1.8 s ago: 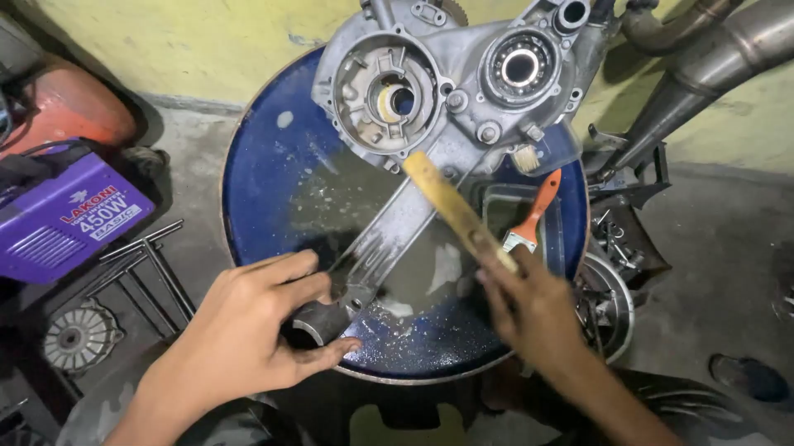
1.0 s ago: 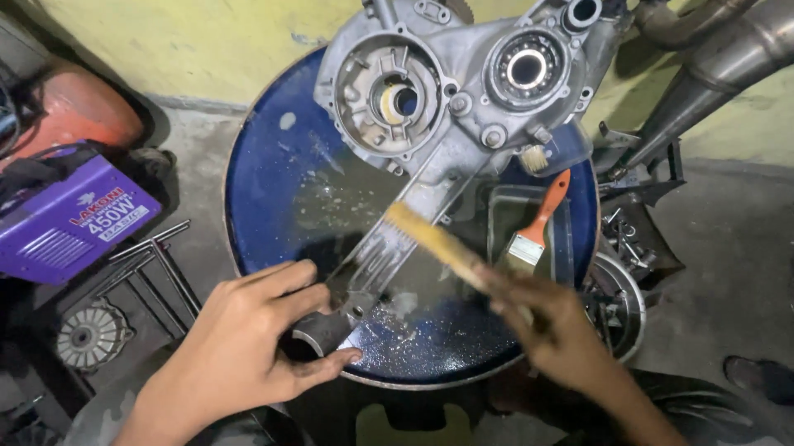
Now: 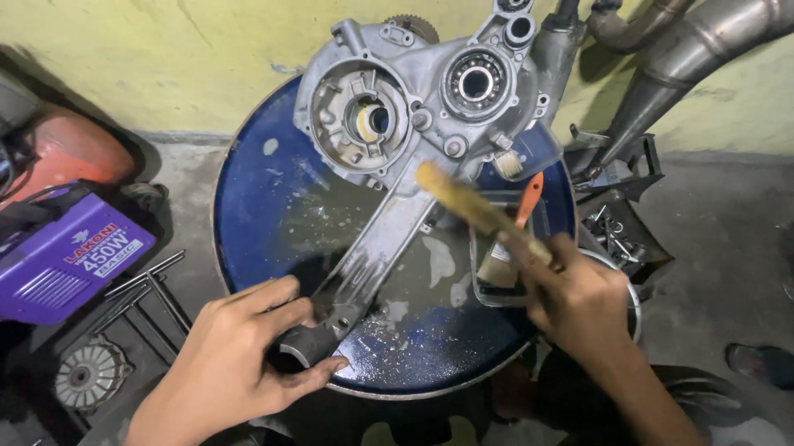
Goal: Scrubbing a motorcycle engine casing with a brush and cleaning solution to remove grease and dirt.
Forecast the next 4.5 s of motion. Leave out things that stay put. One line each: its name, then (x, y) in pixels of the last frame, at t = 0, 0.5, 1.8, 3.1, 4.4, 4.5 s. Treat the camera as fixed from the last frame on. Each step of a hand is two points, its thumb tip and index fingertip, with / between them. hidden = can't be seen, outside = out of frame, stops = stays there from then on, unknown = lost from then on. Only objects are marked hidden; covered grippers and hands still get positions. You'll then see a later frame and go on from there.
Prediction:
yellow wooden-handled wire brush: (485, 217) (478, 227) (534, 137) (526, 120) (512, 172) (521, 197)
left hand: (342, 356)/(300, 334) (340, 359)/(301, 336) (339, 361)/(342, 310) (354, 333)/(358, 286) (508, 110)/(493, 37) (503, 111)/(491, 37)
right hand: (531, 269)/(508, 240) (511, 273)/(501, 262) (501, 225)/(538, 168) (495, 208)/(540, 160) (475, 242)/(518, 198) (494, 264)/(540, 220)

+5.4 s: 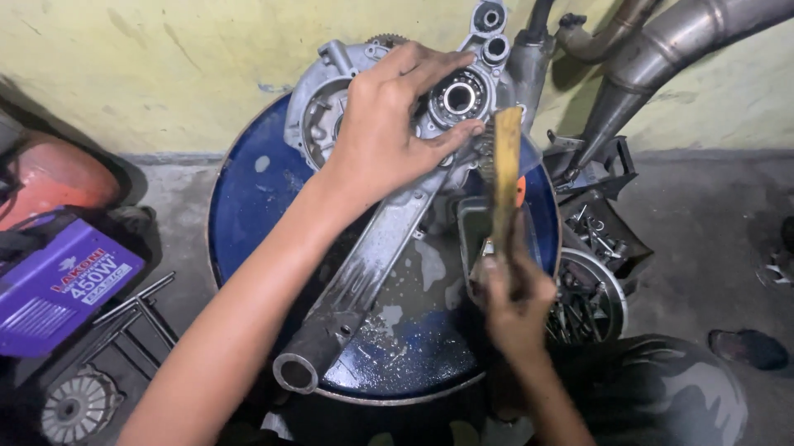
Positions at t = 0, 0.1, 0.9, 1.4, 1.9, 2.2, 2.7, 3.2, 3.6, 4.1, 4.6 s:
yellow wooden-handled wire brush: (505, 198) (544, 189) (498, 165) (519, 162) (528, 162) (563, 165) (479, 192) (483, 209) (474, 258) (469, 296) (444, 295)
left hand: (483, 125)/(468, 52) (474, 132)/(463, 58) (379, 351)/(399, 313) (378, 355)/(399, 318) (376, 357)/(399, 322) (372, 357)/(398, 318) (376, 331)/(376, 293) (377, 343)/(372, 304) (342, 320)/(354, 293) (348, 343)/(351, 327) (348, 345)/(344, 328)
right hand: (490, 260)/(523, 215) (536, 252)/(563, 208) (533, 196)/(532, 170) (555, 194)/(567, 149) (582, 189)/(586, 152) (584, 188)/(587, 162) (526, 220)/(518, 191) (527, 258)/(512, 214) (524, 288)/(507, 250) (510, 336)/(479, 292) (459, 355)/(441, 289)

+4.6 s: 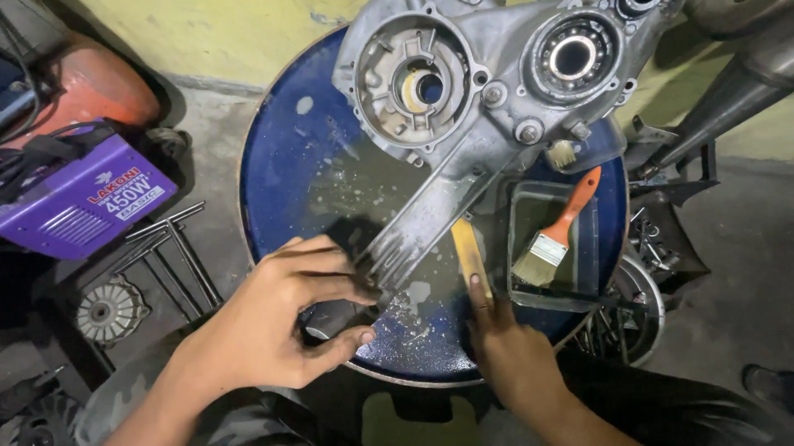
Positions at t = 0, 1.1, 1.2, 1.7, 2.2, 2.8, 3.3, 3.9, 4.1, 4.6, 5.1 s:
yellow wooden-handled wire brush: (476, 280) (467, 279) (481, 272) (502, 273) (487, 282) (506, 277) (496, 287) (565, 206) (500, 239) (512, 166) (567, 196)
left hand: (376, 332)/(374, 310) (377, 320)/(355, 311) (374, 317)/(354, 312) (375, 318)/(343, 318) (384, 317)/(341, 322) (380, 318)/(337, 323) (372, 312)/(334, 316) (377, 311)/(331, 317) (376, 311)/(333, 317) (377, 321)/(336, 319) (373, 326)/(340, 318)
right hand: (480, 345)/(475, 274) (520, 345)/(485, 288) (546, 336)/(503, 290) (559, 343)/(519, 308) (551, 358)/(507, 294) (570, 345)/(532, 310) (552, 353)/(508, 300) (617, 275)/(604, 246) (569, 309)/(525, 262) (571, 262)/(532, 177) (628, 255)/(616, 233)

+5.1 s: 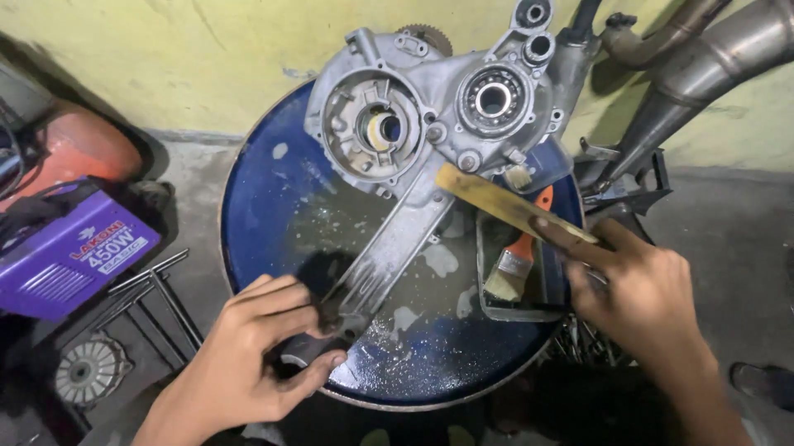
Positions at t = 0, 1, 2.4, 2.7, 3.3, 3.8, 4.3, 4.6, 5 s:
yellow wooden-handled wire brush: (519, 214) (454, 195) (477, 277) (445, 298) (505, 262) (497, 217) (473, 211) (497, 224) (499, 224)
right hand: (577, 263)/(565, 244) (496, 245)/(465, 197) (508, 335)/(468, 267) (457, 361)/(446, 293) (577, 326)/(554, 268) (560, 291)/(520, 219) (512, 282)/(494, 221) (535, 292)/(507, 223) (546, 312)/(532, 267)

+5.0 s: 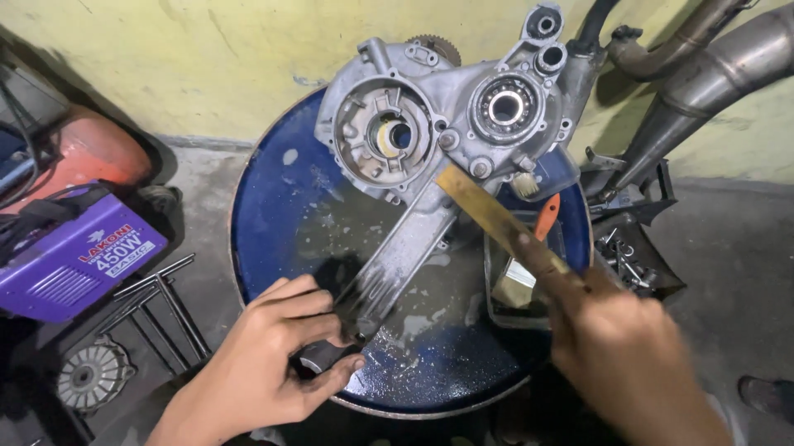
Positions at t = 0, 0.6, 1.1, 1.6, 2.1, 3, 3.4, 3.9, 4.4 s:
yellow wooden-handled wire brush: (509, 230) (470, 202) (483, 219) (500, 223) (485, 212) (492, 210) (512, 228) (492, 215) (502, 212)
left hand: (365, 357)/(332, 355) (366, 354)/(327, 359) (370, 368)/(337, 365) (384, 340)/(321, 363) (366, 330)/(334, 356) (389, 322)/(328, 352) (391, 328)/(317, 352) (403, 352)/(314, 346) (391, 398)/(342, 383)
right hand: (556, 319)/(542, 274) (504, 272)/(489, 198) (514, 280)/(497, 219) (542, 289)/(519, 226) (518, 274)/(506, 222) (527, 260)/(509, 211) (552, 287)/(533, 233) (523, 267)/(499, 216) (536, 264)/(520, 217)

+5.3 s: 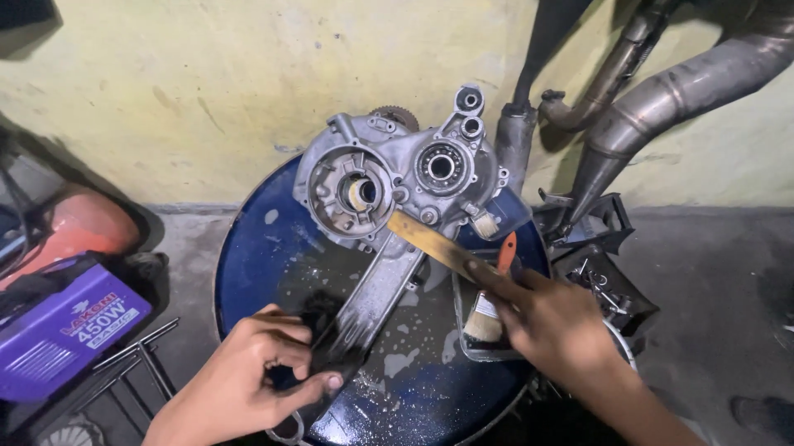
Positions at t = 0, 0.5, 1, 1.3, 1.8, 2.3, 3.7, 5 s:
yellow wooden-handled wire brush: (457, 259) (452, 259) (445, 269) (444, 263) (453, 267) (449, 262) (442, 278) (451, 272)
left hand: (346, 378)/(284, 394) (350, 375)/(292, 392) (355, 381)/(297, 392) stops
right hand: (495, 304)/(472, 261) (496, 307)/(468, 259) (478, 324)/(458, 272) (486, 309)/(457, 261) (491, 313)/(466, 262) (488, 306)/(462, 257) (486, 314)/(456, 272) (507, 339)/(466, 313)

